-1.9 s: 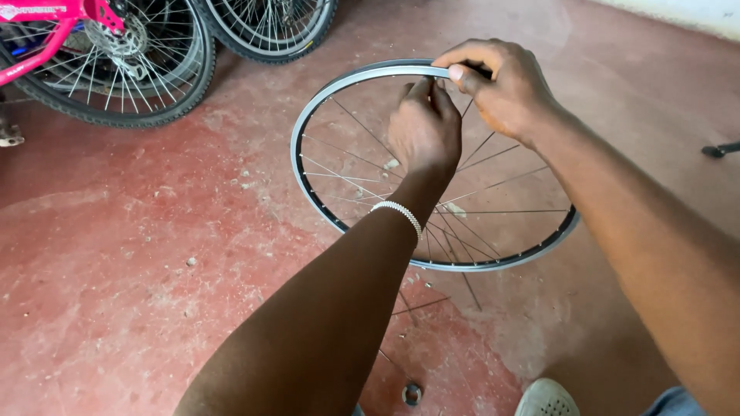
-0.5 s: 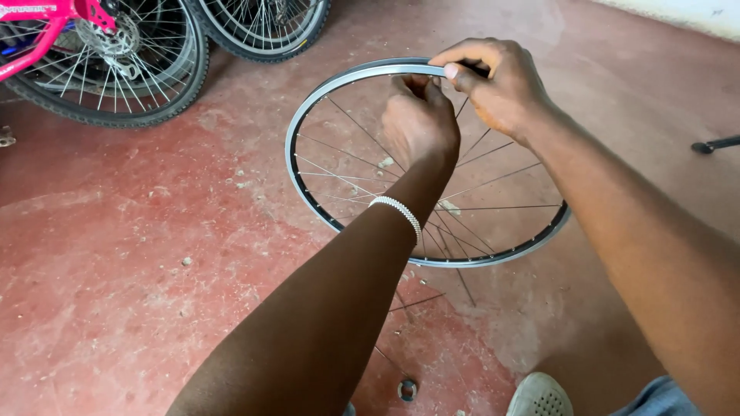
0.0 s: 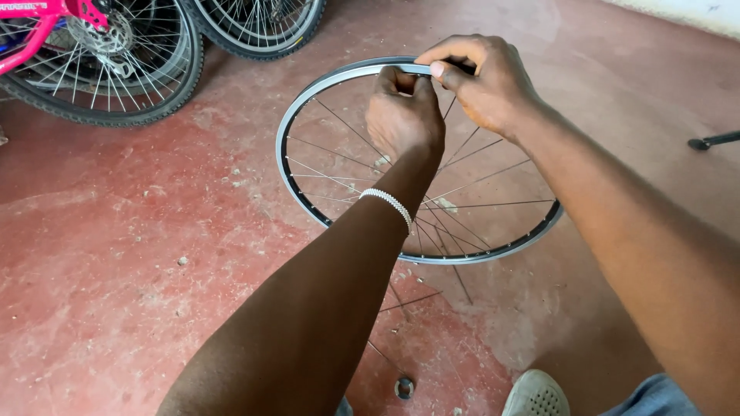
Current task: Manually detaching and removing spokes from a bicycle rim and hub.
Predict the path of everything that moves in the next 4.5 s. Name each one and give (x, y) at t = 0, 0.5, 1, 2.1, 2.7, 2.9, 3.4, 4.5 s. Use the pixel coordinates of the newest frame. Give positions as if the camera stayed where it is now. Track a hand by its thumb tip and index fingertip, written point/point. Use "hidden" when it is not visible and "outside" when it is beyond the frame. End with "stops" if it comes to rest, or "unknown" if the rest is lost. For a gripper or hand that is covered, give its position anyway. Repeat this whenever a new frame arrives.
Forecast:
left hand: (419, 84)/(416, 95) (419, 88)/(419, 85) (422, 84)/(419, 84) (422, 80)/(421, 89) (418, 81)/(425, 82) (421, 81)/(425, 90) (416, 78)/(410, 90) (414, 77)/(409, 79)

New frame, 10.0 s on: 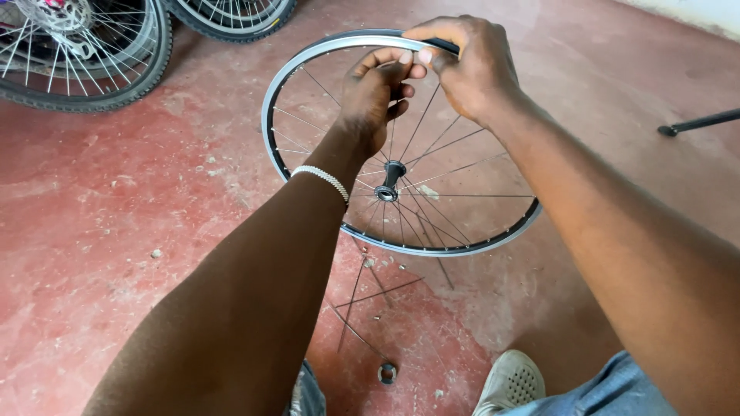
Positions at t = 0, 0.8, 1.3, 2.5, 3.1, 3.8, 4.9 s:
spoked bicycle rim with hub: (400, 149) (402, 152) (408, 157) (403, 154) (410, 154) stops
left hand: (403, 60)/(406, 56) (404, 67)/(402, 62) (410, 71)/(411, 71) (390, 59)/(400, 67) (402, 30)/(410, 69) (398, 38)/(415, 67) (403, 166)/(392, 164)
right hand: (433, 60)/(412, 36) (431, 60)/(412, 39) (431, 68)/(420, 49) (423, 62)/(427, 49) (430, 62)/(427, 44) (441, 56)/(424, 56) (471, 26)/(466, 19)

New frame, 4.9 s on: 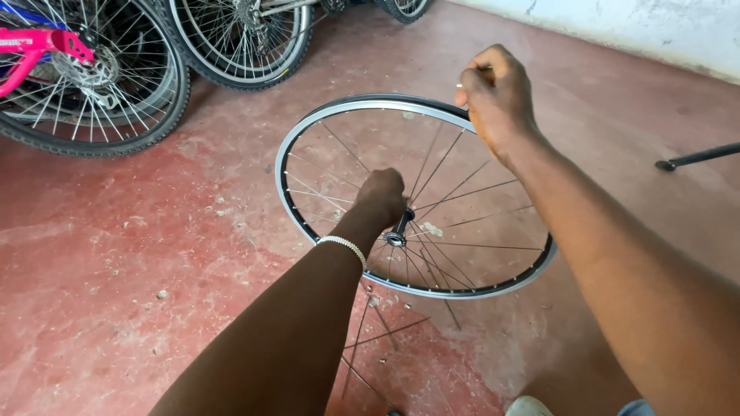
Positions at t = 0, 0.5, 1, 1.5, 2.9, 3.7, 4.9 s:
spoked bicycle rim with hub: (415, 200) (406, 199) (406, 198) (418, 197) (424, 191) (421, 190) (403, 190)
thin metal spoke: hidden (395, 187) (394, 186) hidden hidden hidden (388, 323)
left hand: (407, 205)/(395, 203) (396, 223)/(388, 225) (398, 235)/(397, 241) (399, 230)/(390, 231) (397, 222)/(406, 234) (388, 243)/(378, 246) (384, 210)/(390, 211)
right hand: (469, 80)/(464, 74) (455, 91)/(435, 103) (459, 91)/(444, 105) (465, 88)/(455, 100) (479, 82)/(469, 89) (477, 82)/(467, 90) (448, 83)/(432, 96)

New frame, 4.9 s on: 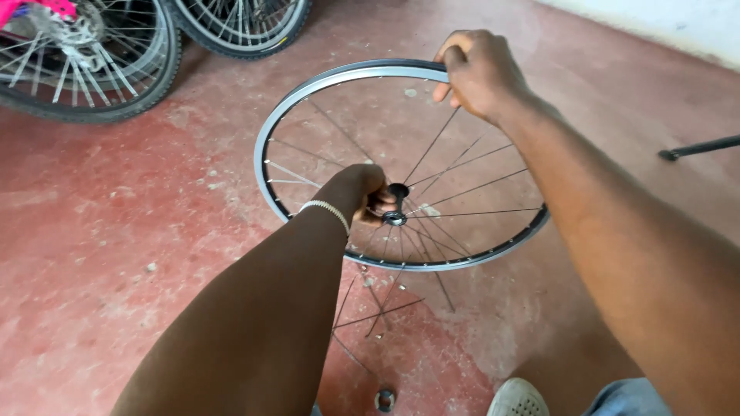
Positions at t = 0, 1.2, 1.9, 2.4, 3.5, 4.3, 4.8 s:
spoked bicycle rim with hub: (401, 170) (418, 176) (400, 182) (400, 105) (402, 38) (369, 130) (401, 140)
left hand: (380, 190)/(387, 191) (361, 78)/(318, 37) (273, 133)/(266, 144) (295, 91)/(282, 75) outside (340, 42)/(338, 33) (319, 74)/(320, 93)
right hand: (453, 56)/(435, 69) (458, 111)/(456, 101) (511, 123)/(526, 132) (517, 116)/(526, 105) outside (477, 94)/(484, 99) (453, 52)/(437, 50)

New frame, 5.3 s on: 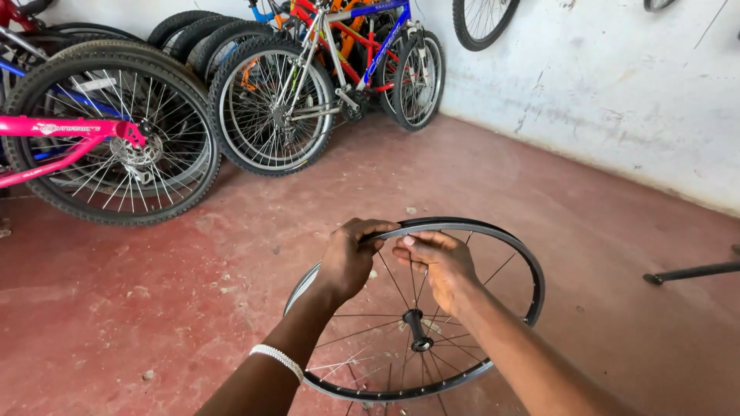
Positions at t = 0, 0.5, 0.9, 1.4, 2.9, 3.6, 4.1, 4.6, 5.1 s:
spoked bicycle rim with hub: (415, 311) (399, 309) (397, 308) (399, 309) (408, 303) stops
left hand: (381, 242)/(396, 230) (392, 242)/(402, 232) (387, 238)/(406, 227) (383, 237)/(412, 228) (399, 229)/(418, 226) (399, 227)/(419, 221) stops

